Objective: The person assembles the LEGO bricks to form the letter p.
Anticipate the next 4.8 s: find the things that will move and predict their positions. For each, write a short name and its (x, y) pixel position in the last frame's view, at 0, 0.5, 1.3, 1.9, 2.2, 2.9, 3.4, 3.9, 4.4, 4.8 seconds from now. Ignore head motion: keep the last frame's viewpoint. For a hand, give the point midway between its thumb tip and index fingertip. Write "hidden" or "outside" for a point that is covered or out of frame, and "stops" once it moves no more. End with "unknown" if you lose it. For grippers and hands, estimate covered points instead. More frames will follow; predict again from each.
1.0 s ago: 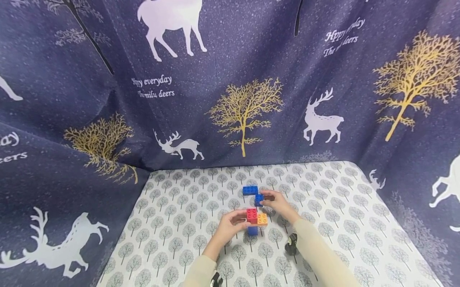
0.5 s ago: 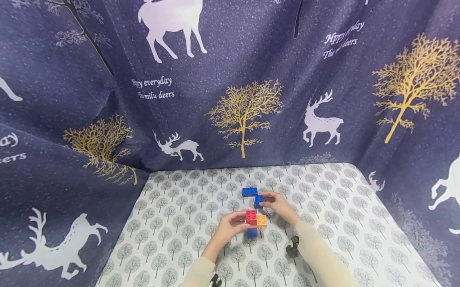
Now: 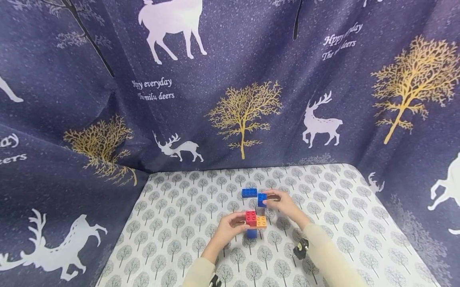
small square blue brick: (262, 200) (265, 202) (267, 216) stops
right hand: (263, 199) (266, 199) (269, 215) (268, 217) (268, 217) (266, 217) (265, 218) (267, 212) (266, 196) (260, 187)

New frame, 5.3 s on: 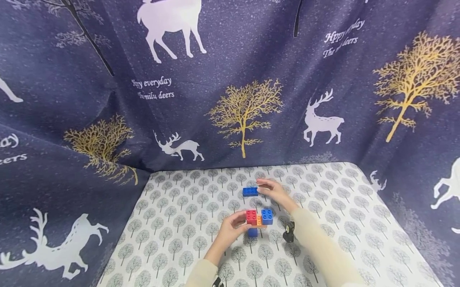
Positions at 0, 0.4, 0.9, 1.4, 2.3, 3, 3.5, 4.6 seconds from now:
long blue brick: (250, 191) (250, 191) (250, 192) (250, 192) (252, 190) (253, 187) (254, 187) (259, 199)
right hand: (257, 186) (256, 187) (255, 191) (254, 192) (257, 189) (259, 186) (260, 187) (266, 200)

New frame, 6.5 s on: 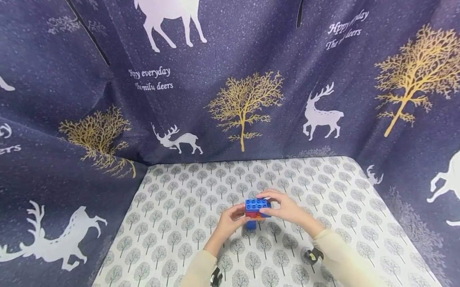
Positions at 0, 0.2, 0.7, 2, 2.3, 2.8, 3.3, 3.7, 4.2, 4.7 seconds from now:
red, orange and blue brick stack: (252, 218) (252, 218) (252, 219) (252, 219) (252, 218) (251, 218) (252, 218) (252, 216) (250, 212) (246, 207)
small square blue brick: (267, 212) (268, 210) (269, 207) (269, 208) (268, 208) (268, 209) (268, 210) (267, 208) (264, 201) (258, 193)
long blue brick: (256, 205) (256, 205) (256, 206) (256, 206) (256, 206) (256, 205) (256, 204) (256, 202) (253, 192) (247, 184)
left hand: (248, 213) (248, 213) (248, 213) (248, 213) (248, 213) (248, 213) (248, 215) (247, 213) (243, 206) (238, 201)
right hand: (258, 205) (255, 205) (255, 207) (256, 206) (256, 206) (267, 208) (271, 209) (271, 208) (268, 199) (262, 191)

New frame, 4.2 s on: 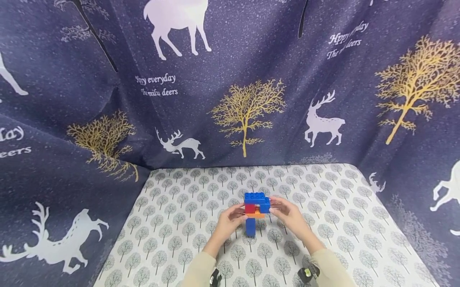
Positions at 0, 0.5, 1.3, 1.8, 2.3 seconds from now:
small square blue brick: (265, 206) (260, 198) (256, 199) stops
long blue brick: (254, 198) (249, 190) (247, 191) stops
right hand: (269, 205) (263, 197) (260, 198) (259, 201) (259, 203)

